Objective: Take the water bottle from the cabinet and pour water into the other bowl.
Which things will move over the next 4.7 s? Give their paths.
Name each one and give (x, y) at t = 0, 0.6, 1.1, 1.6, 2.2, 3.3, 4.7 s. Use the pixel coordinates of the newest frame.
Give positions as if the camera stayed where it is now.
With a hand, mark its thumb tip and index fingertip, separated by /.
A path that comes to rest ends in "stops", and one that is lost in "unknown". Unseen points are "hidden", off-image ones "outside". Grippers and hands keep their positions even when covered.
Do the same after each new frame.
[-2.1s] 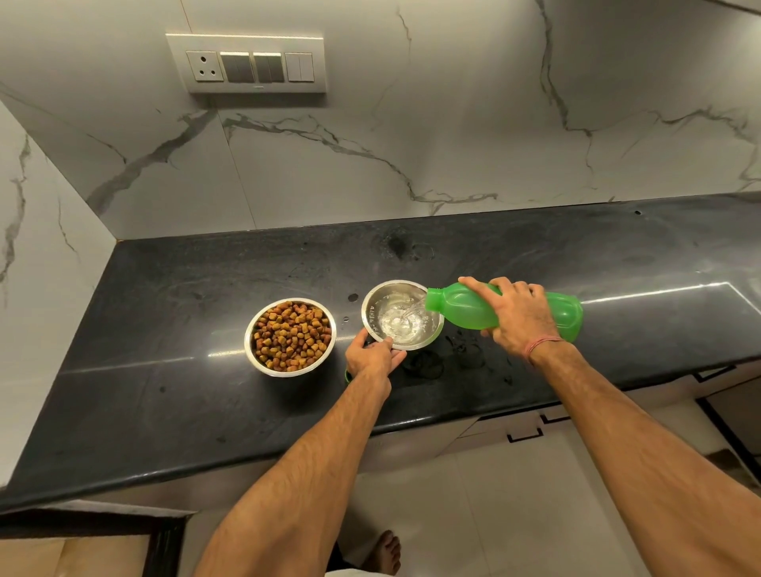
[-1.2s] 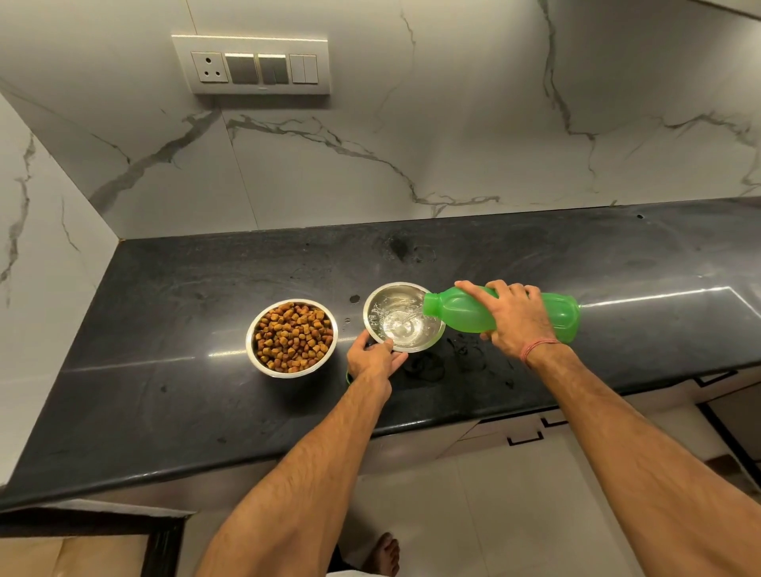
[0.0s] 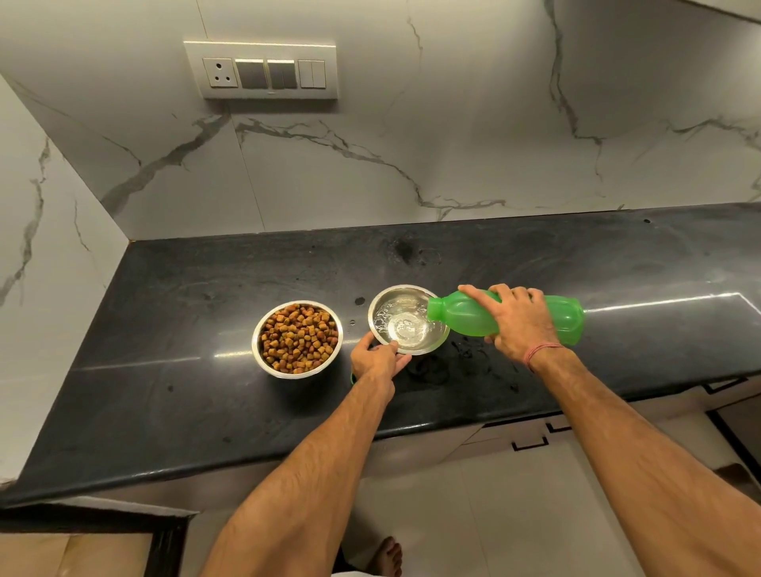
green plastic water bottle: (508, 316) (506, 317) (493, 324) (476, 320) (485, 319) (484, 326) (479, 337)
green bottle cap: hidden hidden hidden hidden (373, 375) (374, 372) (511, 300)
left hand: (396, 348)/(378, 333) (394, 349)/(374, 334) (400, 342)/(379, 332) (382, 387)/(378, 353) (368, 392)/(371, 354) (396, 374)/(373, 363) (509, 322)/(526, 309)
right hand: (485, 339)/(465, 282) (482, 341)/(464, 282) (465, 347)/(466, 282) (454, 337)/(488, 289) (458, 326)/(508, 297) (455, 341)/(505, 306) (460, 348)/(497, 311)

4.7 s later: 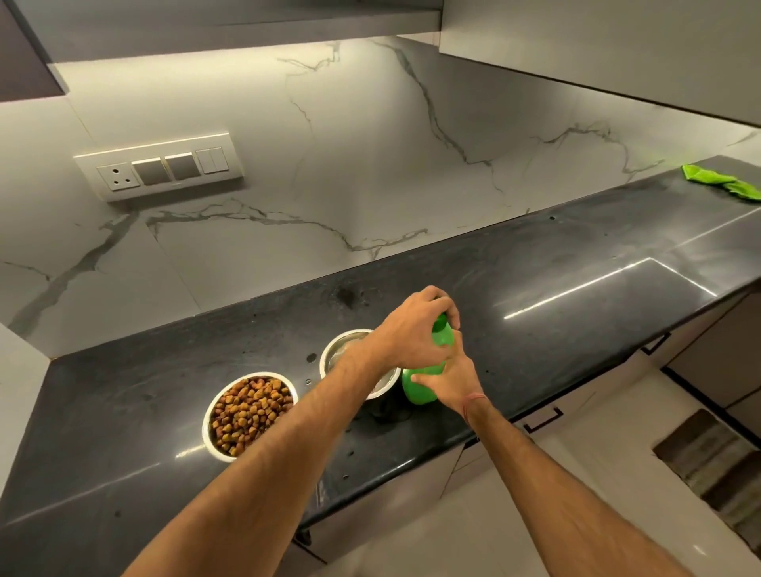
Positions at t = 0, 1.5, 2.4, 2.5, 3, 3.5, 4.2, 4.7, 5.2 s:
green plastic water bottle: (428, 363) (428, 351) (428, 353) (427, 354) (427, 353) (424, 320) outside outside outside
green bottle cap: (440, 322) (433, 312) (433, 309) (433, 310) (433, 313) (425, 271) outside outside outside
left hand: (444, 344)/(455, 327) (408, 312)/(408, 306) (447, 324)/(429, 289) (447, 327)/(428, 291) (441, 343)/(426, 302) (417, 395)/(394, 334) (284, 12)/outside outside outside
right hand: (413, 378)/(438, 334) (412, 375)/(440, 333) (411, 377)/(440, 339) (410, 378)/(440, 339) (414, 381)/(438, 346) (411, 344)/(452, 286) outside outside outside

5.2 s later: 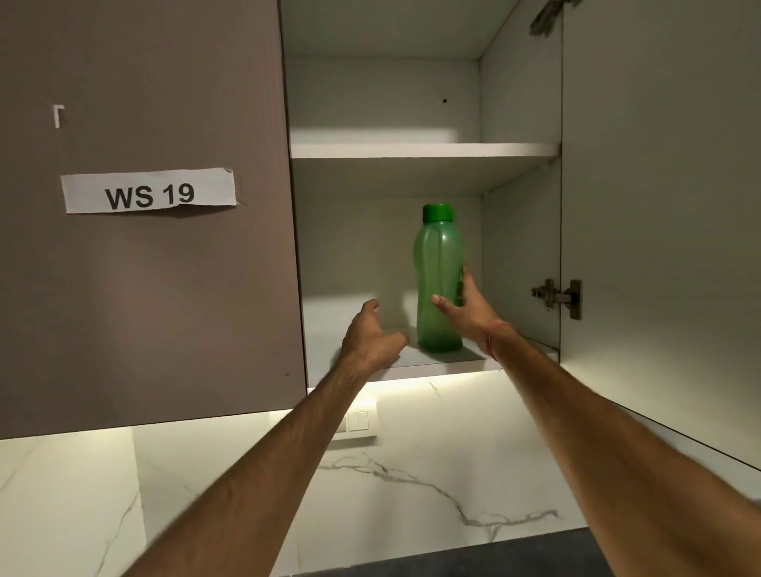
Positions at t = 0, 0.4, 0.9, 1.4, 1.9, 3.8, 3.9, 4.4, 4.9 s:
brown cabinet door with instruction sheet: (666, 214) (666, 214) (666, 214) (666, 214) outside (468, 150) (463, 151) (454, 175) (462, 203)
left hand: (404, 338)/(377, 296) (428, 342)/(389, 302) (503, 382)/(464, 325) (734, 519)/(586, 385) unknown
right hand: (430, 297)/(458, 262) (449, 319)/(488, 282) (521, 299)/(545, 259) outside outside (301, 320)/(353, 199) (296, 317)/(344, 211) (314, 304)/(325, 246) (316, 303)/(326, 252)

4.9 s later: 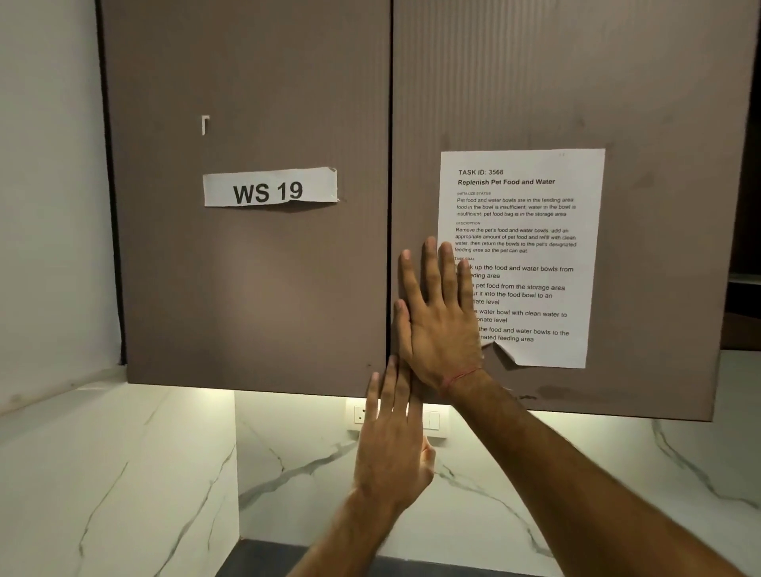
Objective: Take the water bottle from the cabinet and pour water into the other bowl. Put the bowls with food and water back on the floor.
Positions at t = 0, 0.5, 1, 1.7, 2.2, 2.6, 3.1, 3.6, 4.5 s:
brown cabinet door with instruction sheet: (565, 202) (562, 217) (530, 380) (530, 380) (530, 380) (530, 380) (530, 380) hidden hidden
left hand: (437, 450)/(416, 379) (421, 446)/(411, 377) outside/(347, 540) outside outside outside outside unknown
right hand: (402, 300)/(416, 251) (399, 329)/(410, 279) outside/(489, 534) outside outside outside outside outside outside

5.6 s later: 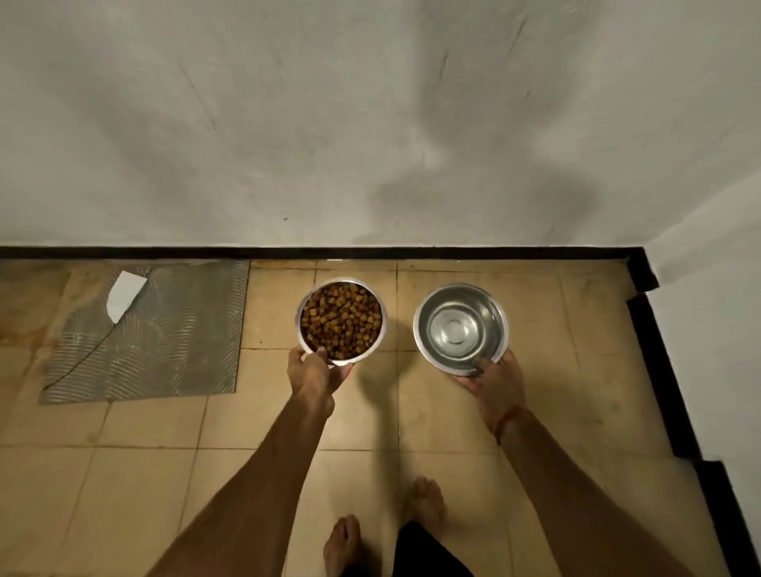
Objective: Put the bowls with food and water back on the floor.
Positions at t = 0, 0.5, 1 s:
steel water bowl: (460, 330) (435, 319) (435, 315)
steel bowl of pet food: (341, 321) (350, 322) (358, 313)
left hand: (327, 360)/(318, 344) (345, 344)/(333, 336) (351, 333)/(348, 324)
right hand: (472, 361)/(479, 335) (437, 338)/(444, 324) (436, 330)/(444, 318)

